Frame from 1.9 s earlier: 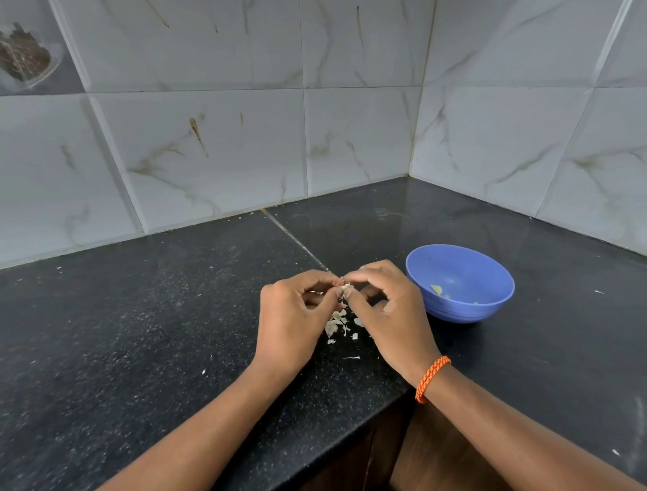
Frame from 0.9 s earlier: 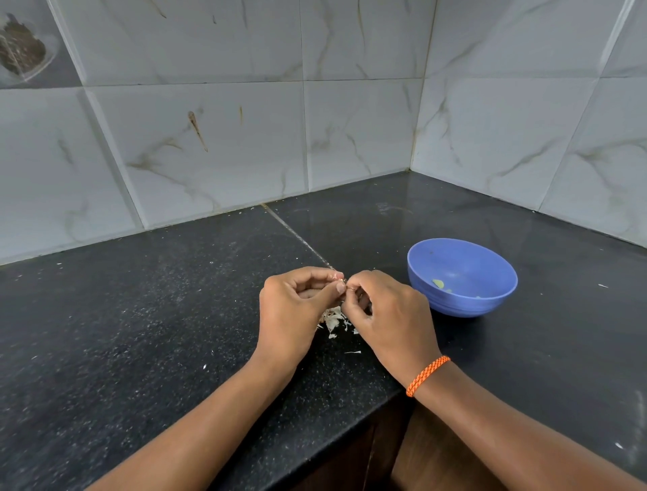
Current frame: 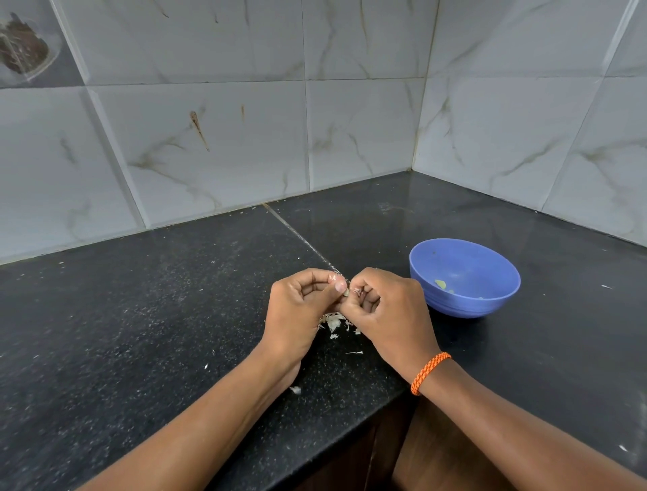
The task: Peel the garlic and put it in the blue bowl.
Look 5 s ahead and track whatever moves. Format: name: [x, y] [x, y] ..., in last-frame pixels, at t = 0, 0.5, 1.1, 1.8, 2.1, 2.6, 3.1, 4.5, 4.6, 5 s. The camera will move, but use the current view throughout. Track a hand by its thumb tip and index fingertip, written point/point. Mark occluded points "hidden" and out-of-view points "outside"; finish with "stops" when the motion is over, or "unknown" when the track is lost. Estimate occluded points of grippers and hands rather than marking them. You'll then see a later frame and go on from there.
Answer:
small garlic clove: [346, 292] [350, 285] [342, 280] [340, 281] [344, 282] [349, 284] [345, 277] [348, 279] [355, 270] [431, 259]
left hand: [342, 285]/[344, 285] [352, 289]/[355, 278] [343, 287]/[339, 276] [343, 286]/[336, 277] [346, 290]/[336, 287] [348, 291]/[349, 284] [340, 281]/[342, 283] [339, 281]/[336, 285] [333, 275]/[336, 279] [325, 285]/[330, 279]
right hand: [347, 294]/[355, 300] [349, 285]/[361, 294] [370, 273]/[358, 272] [352, 278]/[346, 280] [354, 283]/[349, 281] [355, 285]/[356, 288] [355, 282]/[352, 279] [356, 282]/[346, 250] [364, 270]/[350, 243] [452, 258]/[426, 240]

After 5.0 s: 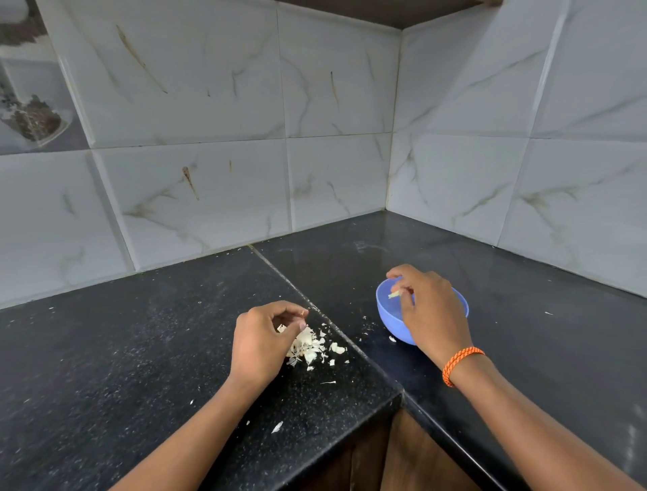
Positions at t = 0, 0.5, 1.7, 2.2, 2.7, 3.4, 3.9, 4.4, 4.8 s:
small garlic clove: hidden hidden hidden hidden hidden [299, 312] [312, 313] stops
left hand: [302, 321]/[306, 315] [300, 312]/[304, 319] [270, 318]/[273, 319] [276, 324]/[275, 324] [270, 327]/[278, 327] [297, 314]/[302, 309] [311, 316]/[310, 309] [306, 314]/[306, 318] [307, 314]/[309, 321]
right hand: [412, 293]/[389, 277] [403, 292]/[389, 281] [300, 313]/[296, 312] [301, 321]/[291, 317] [279, 323]/[284, 317] [306, 310]/[301, 302] [319, 314]/[315, 305] [316, 321]/[311, 313] [319, 320]/[311, 313]

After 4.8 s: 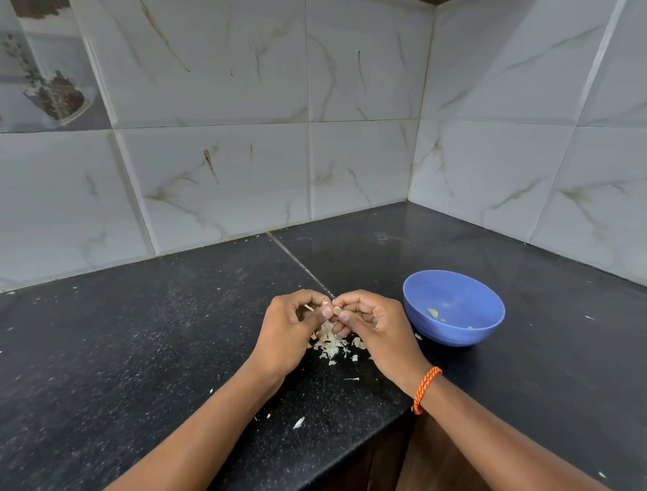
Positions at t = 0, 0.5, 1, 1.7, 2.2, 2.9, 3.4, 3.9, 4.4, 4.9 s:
small garlic clove: [337, 310] [343, 306] [337, 311] hidden hidden [343, 329] [343, 322] [343, 314] stops
left hand: [330, 307]/[333, 314] [317, 299]/[331, 298] [327, 302]/[327, 310] [320, 309]/[324, 305] [331, 312]/[322, 320] [318, 309]/[325, 289] [323, 319]/[333, 299] [329, 305]/[333, 311] [343, 315]/[344, 308] [340, 316]/[341, 310]
right hand: [342, 314]/[334, 307] [348, 311]/[340, 299] [340, 314]/[340, 310] [353, 309]/[346, 305] [355, 316]/[350, 320] [359, 282]/[354, 288] [351, 325]/[342, 329] [351, 312]/[343, 295] [353, 311]/[346, 297] [347, 314]/[346, 313]

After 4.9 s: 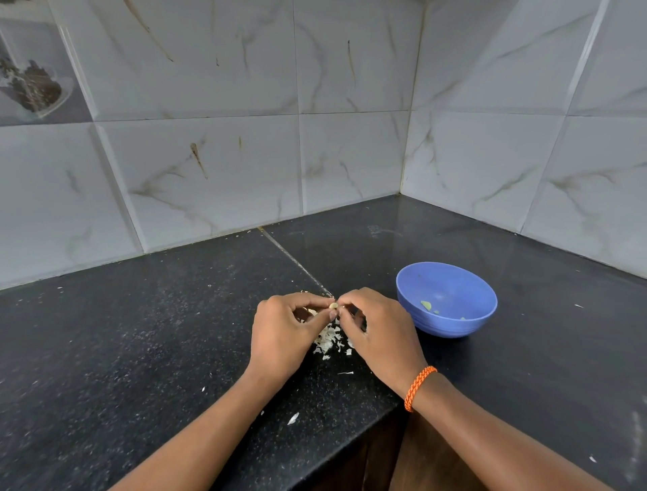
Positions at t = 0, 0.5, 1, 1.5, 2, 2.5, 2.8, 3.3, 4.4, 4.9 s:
left hand: [333, 310]/[334, 304] [335, 311]/[342, 305] [335, 308]/[345, 305] [324, 299]/[331, 292] [324, 303]/[328, 292] [320, 301]/[329, 289] [315, 299]/[326, 288] [328, 304]/[331, 296] [324, 301]/[326, 295] [322, 304]/[326, 299]
right hand: [341, 307]/[339, 307] [341, 310]/[350, 320] [338, 309]/[351, 322] [346, 301]/[340, 303] [338, 307]/[333, 307] [344, 300]/[337, 300] [350, 298]/[344, 301] [335, 300]/[335, 299] stops

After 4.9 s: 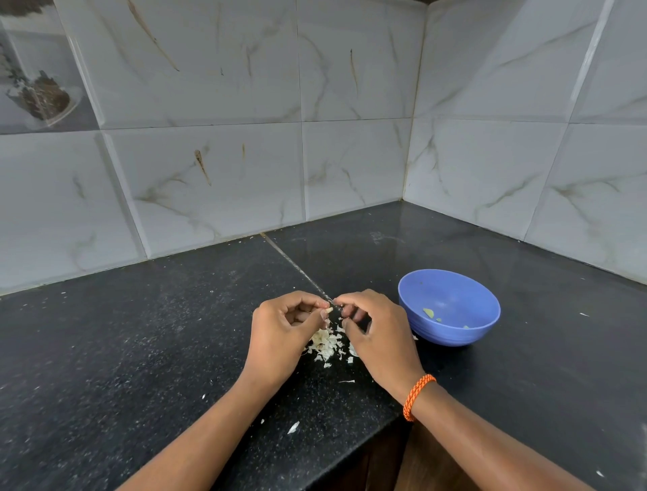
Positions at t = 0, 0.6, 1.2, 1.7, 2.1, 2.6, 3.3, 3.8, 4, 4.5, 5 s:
small garlic clove: [328, 311] [333, 314] [332, 312] [338, 318] [341, 317] [328, 307] [328, 307] [335, 311] stops
left hand: [323, 311]/[328, 306] [327, 313]/[333, 308] [332, 312]/[332, 305] [339, 321]/[342, 311] [336, 323]/[341, 313] [331, 315]/[327, 309] [328, 312]/[326, 304] [332, 315]/[327, 309] [330, 312]/[327, 309] [333, 314]/[332, 302] [329, 308]/[333, 308]
right hand: [351, 321]/[336, 304] [337, 315]/[333, 290] [338, 313]/[337, 283] [341, 318]/[348, 293] [340, 316]/[354, 297] [343, 315]/[348, 292] [341, 321]/[339, 290] [342, 311]/[342, 282] [346, 308]/[347, 282] [337, 315]/[343, 280] [333, 313]/[343, 279]

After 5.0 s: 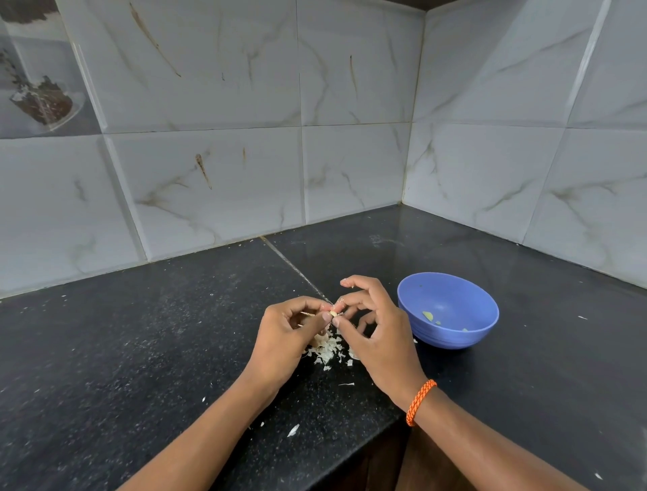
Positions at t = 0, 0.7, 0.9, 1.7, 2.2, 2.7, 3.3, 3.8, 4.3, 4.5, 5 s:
small garlic clove: [334, 314] [324, 303] [328, 307] [344, 301] hidden hidden hidden hidden hidden hidden hidden
small garlic clove: hidden [301, 349] [301, 349] [301, 349] [301, 349] [301, 349] hidden hidden [322, 316] [338, 320] [335, 319]
left hand: [329, 311]/[333, 311] [317, 300]/[319, 308] [322, 305]/[325, 313] [332, 312]/[329, 320] [316, 313]/[319, 307] [309, 307]/[312, 301] [289, 310]/[302, 303] [281, 309]/[295, 296] [302, 304]/[308, 297] [317, 315]/[322, 305] [331, 321]/[333, 320]
right hand: [333, 316]/[343, 282] [341, 322]/[338, 280] [351, 318]/[343, 276] [353, 302]/[350, 264] [445, 281]/[423, 258] [336, 307]/[327, 300] [299, 328]/[300, 327] [291, 335]/[291, 328] [325, 318]/[325, 312] [339, 323]/[340, 320] [339, 317]/[337, 304]

